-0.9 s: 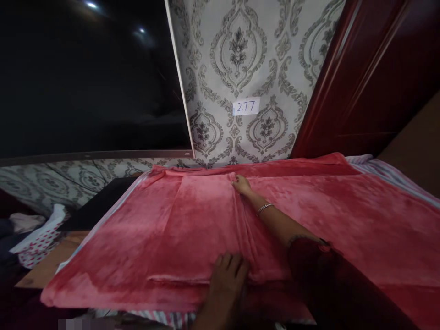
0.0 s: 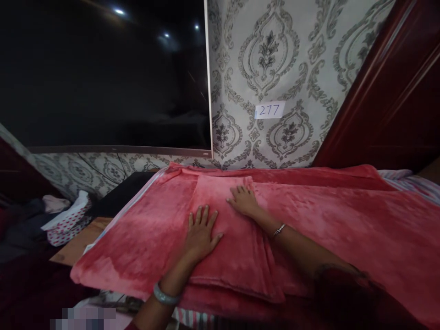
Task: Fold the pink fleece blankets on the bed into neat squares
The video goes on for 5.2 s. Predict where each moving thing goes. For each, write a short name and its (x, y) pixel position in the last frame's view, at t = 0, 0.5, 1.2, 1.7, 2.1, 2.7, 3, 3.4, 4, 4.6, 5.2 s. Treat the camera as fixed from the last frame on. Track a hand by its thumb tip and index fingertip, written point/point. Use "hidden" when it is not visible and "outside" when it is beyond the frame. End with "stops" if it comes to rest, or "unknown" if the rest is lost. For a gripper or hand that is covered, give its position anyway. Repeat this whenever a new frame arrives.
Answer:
left hand: (219, 232)/(216, 212) (218, 235)/(212, 213) (220, 238)/(214, 214) (219, 236)/(213, 214) (218, 232)/(212, 212) (221, 231)/(213, 210) (217, 237)/(213, 214) (220, 256)/(215, 231) stops
right hand: (226, 199)/(229, 188) (201, 198)/(198, 188) (201, 194)/(199, 184) (201, 192)/(200, 183) (236, 186)/(235, 179) (234, 216)/(234, 200) (242, 220)/(239, 205) (247, 250)/(243, 228) (259, 251)/(251, 232) (270, 264)/(254, 245) (277, 279)/(257, 276)

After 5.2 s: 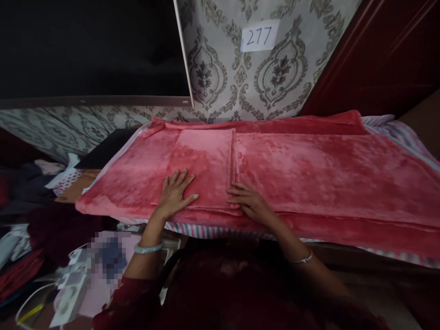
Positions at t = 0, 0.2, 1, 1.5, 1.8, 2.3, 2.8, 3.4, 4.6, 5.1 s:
left hand: (196, 194)/(193, 176) (197, 195)/(194, 176) (185, 208)/(182, 188) (170, 204)/(179, 194) (169, 200)/(173, 191) (189, 191)/(188, 176) (188, 190)/(188, 177) (191, 195)/(191, 179) (180, 178)/(177, 168) (179, 178)/(176, 167)
right hand: (239, 203)/(224, 202) (241, 204)/(227, 203) (240, 207)/(226, 198) (243, 206)/(229, 201) (238, 197)/(230, 191) (210, 194)/(208, 177) (204, 173)/(204, 157) (215, 168)/(217, 155) (201, 175)/(203, 159) (195, 160)/(197, 147)

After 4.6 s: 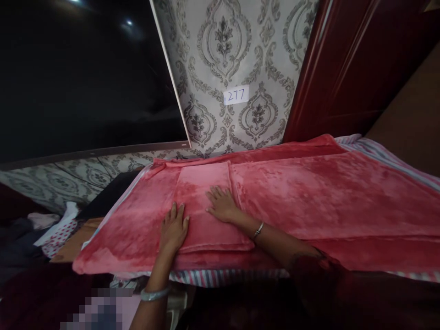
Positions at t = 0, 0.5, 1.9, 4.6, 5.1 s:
pink fleece blanket: (278, 198) (278, 198) (278, 198) (256, 187) (256, 190)
right hand: (206, 210)/(206, 194) (199, 196)/(200, 183) (206, 203)/(206, 188) outside unknown

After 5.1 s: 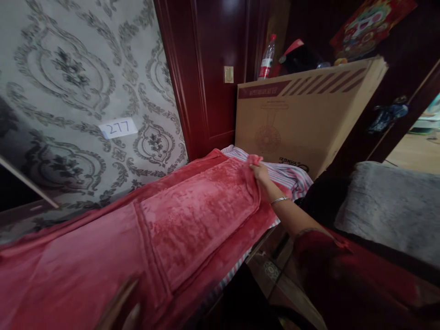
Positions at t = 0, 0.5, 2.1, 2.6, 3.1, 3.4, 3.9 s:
pink fleece blanket: (174, 229) (164, 244) (163, 240) (164, 243) (164, 232) (162, 226) (161, 230)

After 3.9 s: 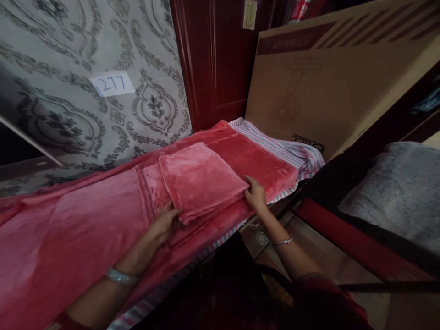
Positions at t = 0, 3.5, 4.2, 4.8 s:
pink fleece blanket: (158, 194) (162, 212) (160, 208) (160, 208)
left hand: (186, 210)/(183, 200) (162, 161)/(156, 161) (182, 168)/(174, 162) (179, 170)/(170, 163)
right hand: (245, 191)/(241, 176) (202, 217)/(192, 218) (199, 179)/(195, 172) (190, 160)/(190, 154)

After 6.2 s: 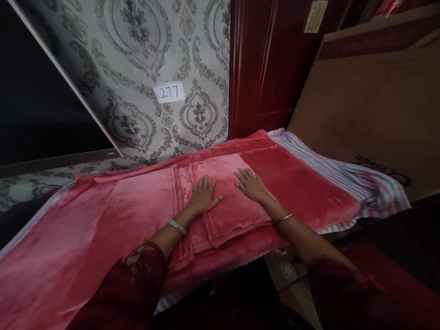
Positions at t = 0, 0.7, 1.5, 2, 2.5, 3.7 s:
left hand: (223, 196)/(214, 180) (228, 238)/(225, 211) (161, 221)/(158, 205) (163, 229)/(161, 212) stops
right hand: (235, 184)/(234, 173) (232, 210)/(229, 194) (200, 176)/(200, 165) (188, 177)/(189, 169) (186, 175)/(188, 167) (261, 186)/(263, 175)

